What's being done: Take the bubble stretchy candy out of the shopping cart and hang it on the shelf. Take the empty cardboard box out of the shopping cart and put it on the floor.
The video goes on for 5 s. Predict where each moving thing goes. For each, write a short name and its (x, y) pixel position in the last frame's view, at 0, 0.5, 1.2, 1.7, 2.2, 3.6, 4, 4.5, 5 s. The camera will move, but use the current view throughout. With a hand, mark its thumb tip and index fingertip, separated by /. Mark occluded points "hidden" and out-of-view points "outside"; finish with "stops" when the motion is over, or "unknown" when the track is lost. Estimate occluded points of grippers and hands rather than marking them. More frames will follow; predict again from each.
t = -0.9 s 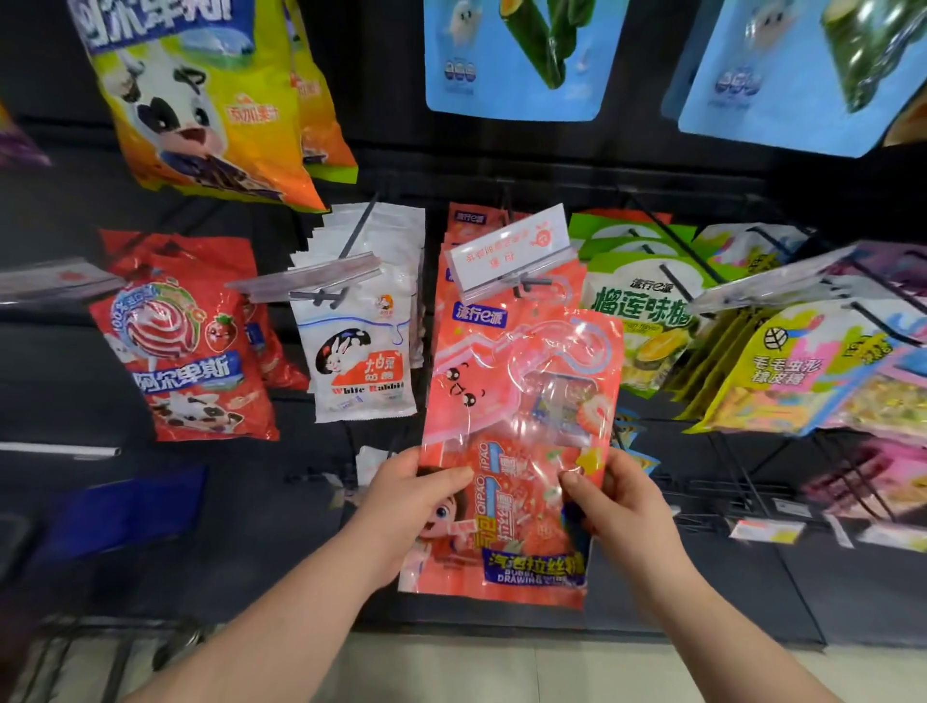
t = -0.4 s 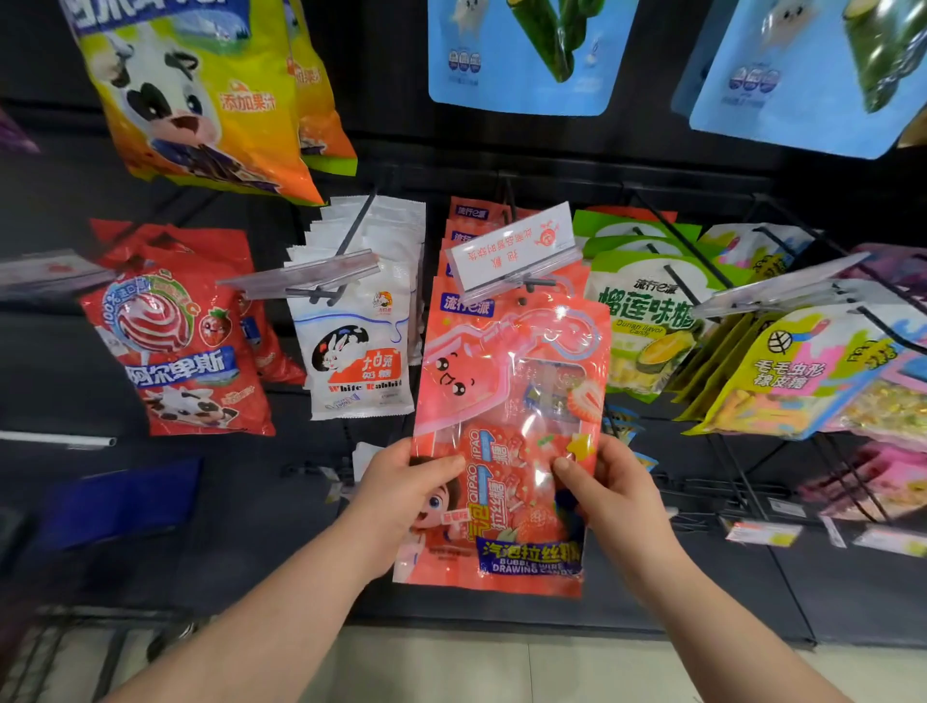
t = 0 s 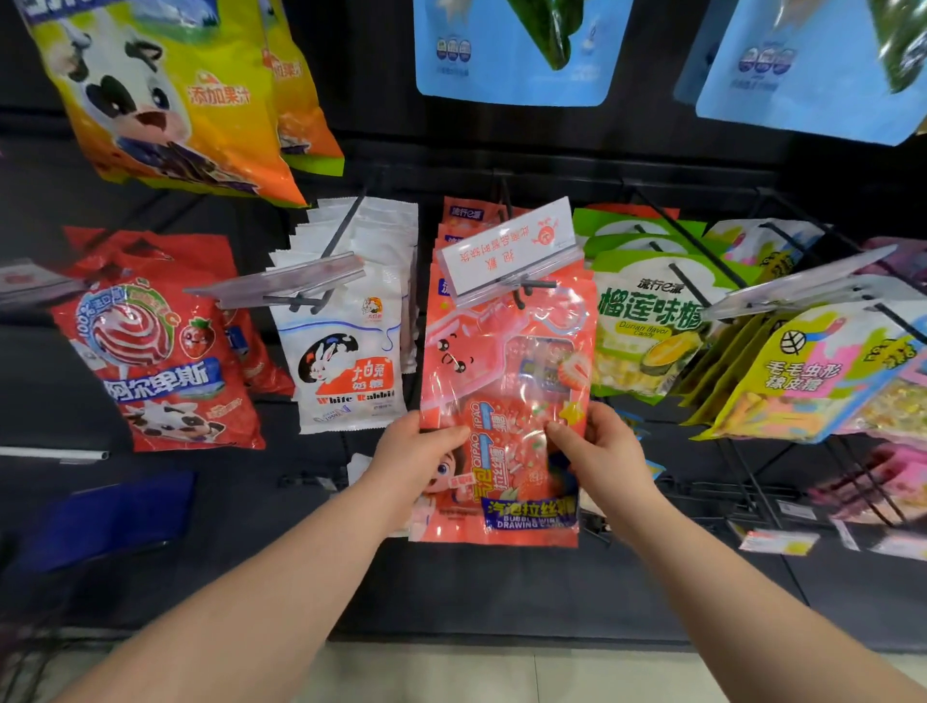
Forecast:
pink bag of bubble stretchy candy: (503, 406) (504, 369) (495, 348) stops
left hand: (468, 426)/(463, 420) (466, 389)/(453, 382) (487, 432)/(449, 369) (220, 584)/(128, 477) unknown
right hand: (548, 415)/(555, 416) (534, 386)/(554, 400) (558, 453)/(562, 390) (378, 548)/(370, 451) unknown

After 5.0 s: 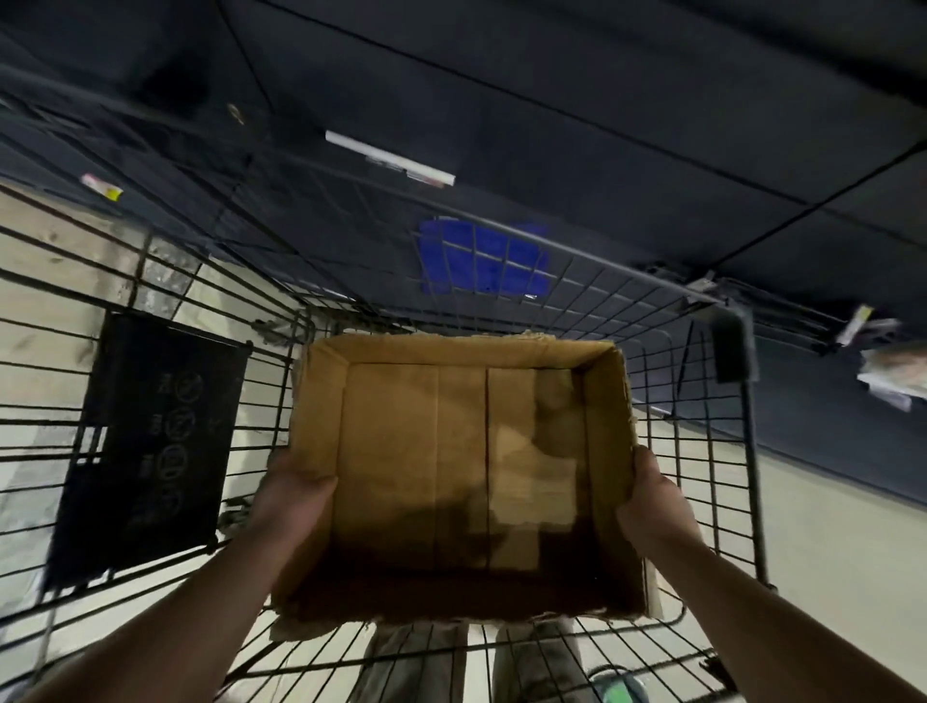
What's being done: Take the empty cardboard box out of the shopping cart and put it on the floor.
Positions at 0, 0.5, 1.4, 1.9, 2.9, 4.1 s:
empty brown cardboard box: (463, 481) (514, 474) outside outside outside outside
left hand: (335, 477)/(299, 456) (309, 433)/(255, 390) outside outside outside outside
right hand: (635, 492)/(627, 456) (808, 516)/(799, 456) outside outside outside outside

